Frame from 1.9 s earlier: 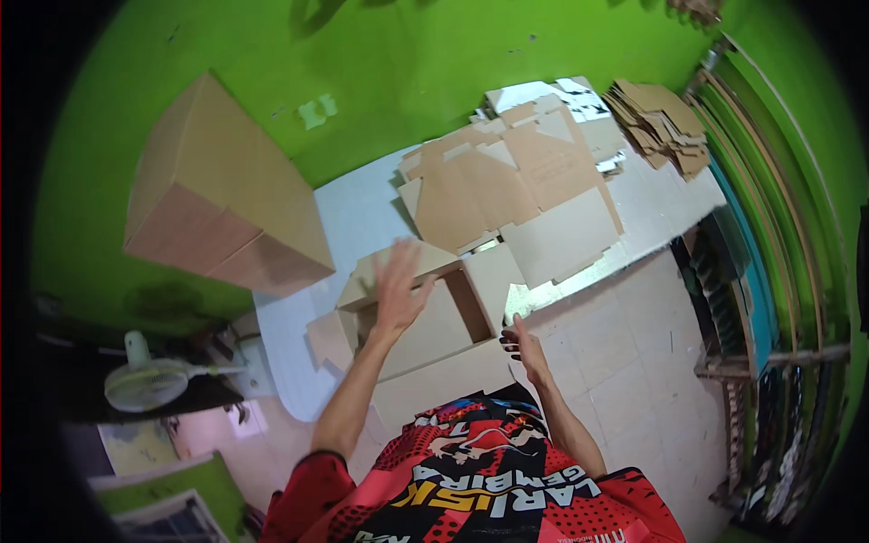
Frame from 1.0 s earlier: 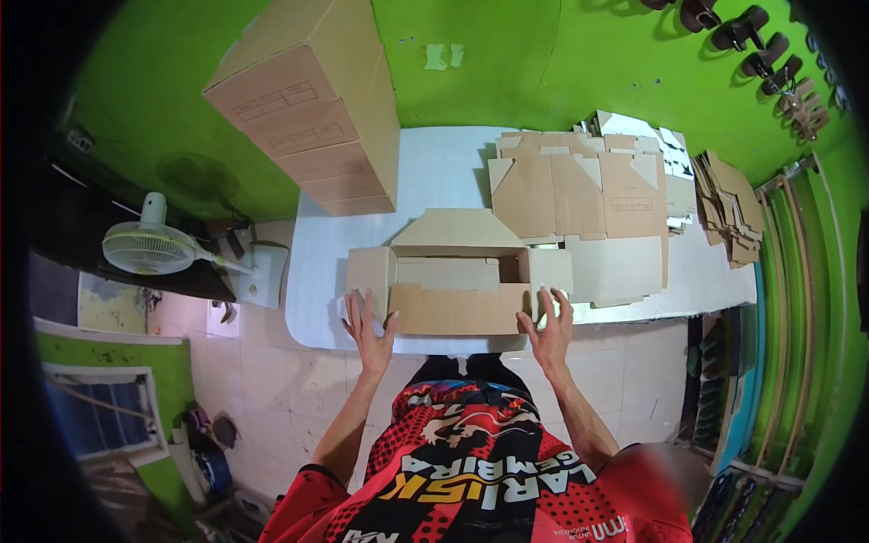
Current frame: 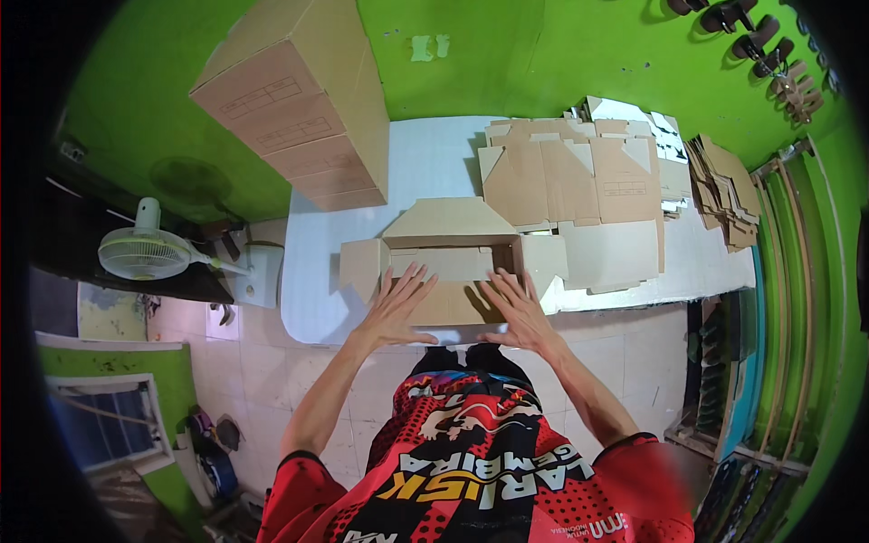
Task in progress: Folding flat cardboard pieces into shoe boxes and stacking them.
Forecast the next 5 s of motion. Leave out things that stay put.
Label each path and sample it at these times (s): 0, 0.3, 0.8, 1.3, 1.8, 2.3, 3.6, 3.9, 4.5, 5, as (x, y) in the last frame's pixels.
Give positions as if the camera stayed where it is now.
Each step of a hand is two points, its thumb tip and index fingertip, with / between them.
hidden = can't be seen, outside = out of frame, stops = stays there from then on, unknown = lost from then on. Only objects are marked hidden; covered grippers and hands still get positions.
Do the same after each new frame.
left hand: (431, 338)/(429, 280) (428, 334)/(433, 280) (407, 300)/(406, 276) (451, 312)/(444, 271) (470, 334)/(450, 274) (471, 333)/(452, 279) (390, 298)/(390, 284) (402, 289)/(417, 276) (403, 285)/(384, 251) (418, 313)/(410, 292)
right hand: (481, 337)/(485, 284) (478, 330)/(476, 280) (498, 299)/(500, 272) (553, 292)/(552, 284) (503, 298)/(506, 280) (482, 277)/(472, 263) (429, 294)/(438, 284) (429, 295)/(436, 285) (430, 290)/(437, 281) (416, 283)/(422, 274)

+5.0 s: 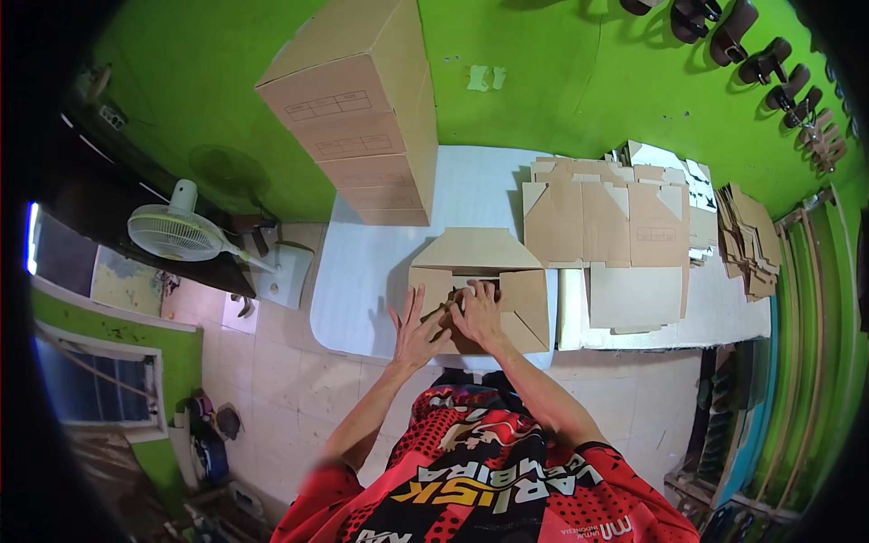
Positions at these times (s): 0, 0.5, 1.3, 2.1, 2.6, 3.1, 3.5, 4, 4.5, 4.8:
left hand: (450, 333)/(445, 312) (448, 333)/(444, 316) (439, 310)/(444, 297) (478, 357)/(465, 309) (474, 354)/(467, 341) (492, 355)/(476, 323) (493, 356)/(482, 315) (490, 358)/(486, 310) (423, 308)/(398, 297) (433, 312)/(395, 287)
right hand: (451, 304)/(458, 296) (455, 299)/(458, 280) (461, 323)/(470, 309) (525, 258)/(529, 251) (506, 290)/(522, 278) (476, 296)/(490, 260) (478, 292)/(490, 258) (486, 289)/(495, 257) (517, 271)/(538, 259) (525, 277)/(555, 258)

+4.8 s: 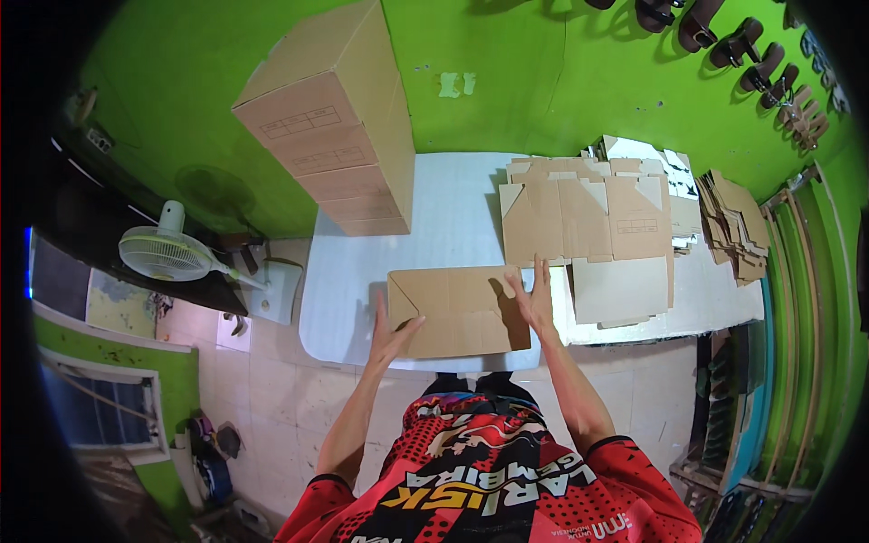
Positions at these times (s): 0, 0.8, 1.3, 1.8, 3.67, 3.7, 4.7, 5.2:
left hand: (416, 319)/(379, 297) (439, 354)/(421, 307) (450, 337)/(439, 318) (441, 318)/(434, 309) (442, 348)/(421, 295) (434, 339)/(409, 292) (371, 318)/(368, 307) (386, 360)/(387, 345)
right hand: (505, 278)/(534, 257) (440, 303)/(448, 267) (429, 299)/(445, 262) (438, 307)/(444, 279) (506, 277)/(512, 265) (514, 272)/(520, 262) (564, 308)/(572, 286) (520, 360)/(537, 334)

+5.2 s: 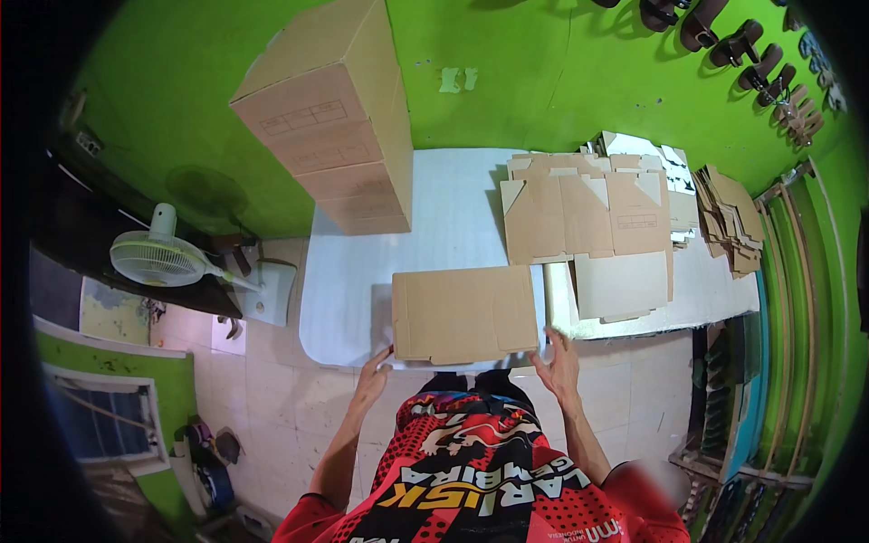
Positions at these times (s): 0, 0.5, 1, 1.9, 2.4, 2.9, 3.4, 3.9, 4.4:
left hand: (390, 361)/(391, 345) (382, 340)/(387, 325) (392, 311)/(382, 291) (395, 328)/(384, 303) (374, 236)/(381, 232) (357, 282)/(383, 273) (430, 360)/(413, 316) (444, 361)/(438, 325) (441, 362)/(436, 326)
right hand: (527, 357)/(543, 330) (487, 353)/(478, 335) (525, 239)/(535, 214) (517, 322)/(533, 297) (556, 230)/(546, 223) (580, 276)/(549, 266) (501, 352)/(514, 315) (482, 359)/(479, 327) (485, 357)/(481, 331)

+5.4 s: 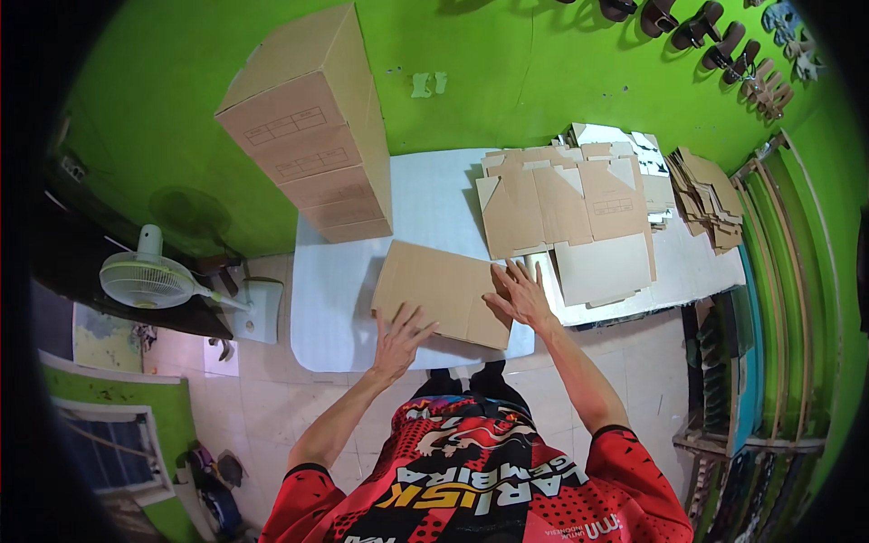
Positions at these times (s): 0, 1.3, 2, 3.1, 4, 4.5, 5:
brown cardboard shoe box: (444, 295) (463, 309) (288, 28) (296, 27) (268, 34) stops
left hand: (416, 340)/(437, 323) (422, 325)/(411, 303) (185, 121)/(181, 88) (262, 102)/(229, 72) (228, 96)/(196, 75) (342, 214)/(311, 181) (341, 150)/(300, 130)
right hand: (489, 298)/(499, 266) (511, 321)/(517, 294) (347, 62)/(353, 0) (316, 46)/outside (259, 66)/(258, 7) (439, 183)/(461, 151) (505, 186)/(521, 153)

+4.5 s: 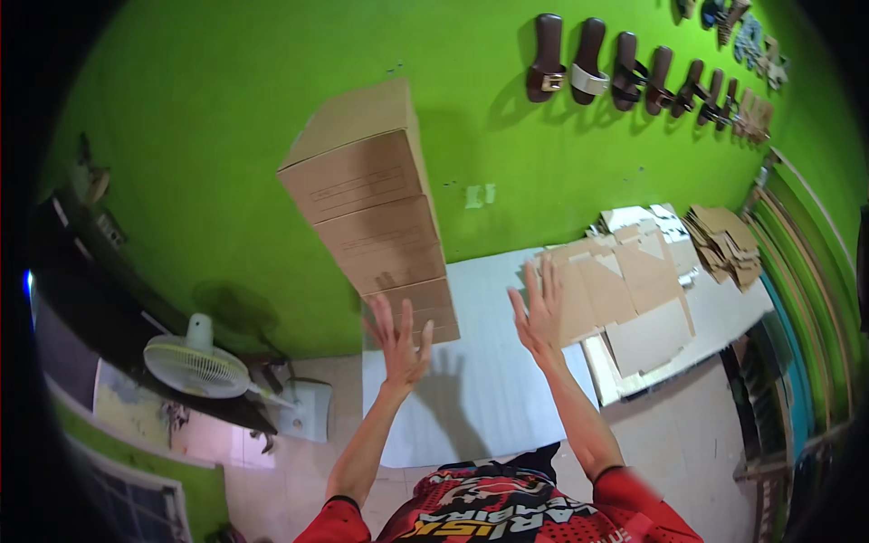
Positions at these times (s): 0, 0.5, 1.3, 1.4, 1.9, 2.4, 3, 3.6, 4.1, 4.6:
flat cardboard box blank: (614, 289) (614, 289) (614, 289) (614, 289) (614, 289) (614, 289) (614, 295) (590, 319) (564, 331) (544, 333)
left hand: (426, 323)/(400, 294) (423, 266)/(385, 247) (455, 325)/(407, 331) (456, 323)/(409, 332) (444, 309)/(405, 323) (439, 245)/(383, 254) (534, 289)/(510, 259) (537, 363)/(512, 339) (491, 373)/(452, 356) (468, 355)/(455, 354)
right hand: (511, 291)/(527, 261) (565, 285)/(574, 255) (611, 300)/(617, 277) (616, 300)/(621, 279) (613, 290)/(616, 272) (613, 286)/(615, 267) (605, 306)/(612, 283) (586, 314)/(585, 287) (554, 309)/(552, 300) (578, 340)/(572, 324)

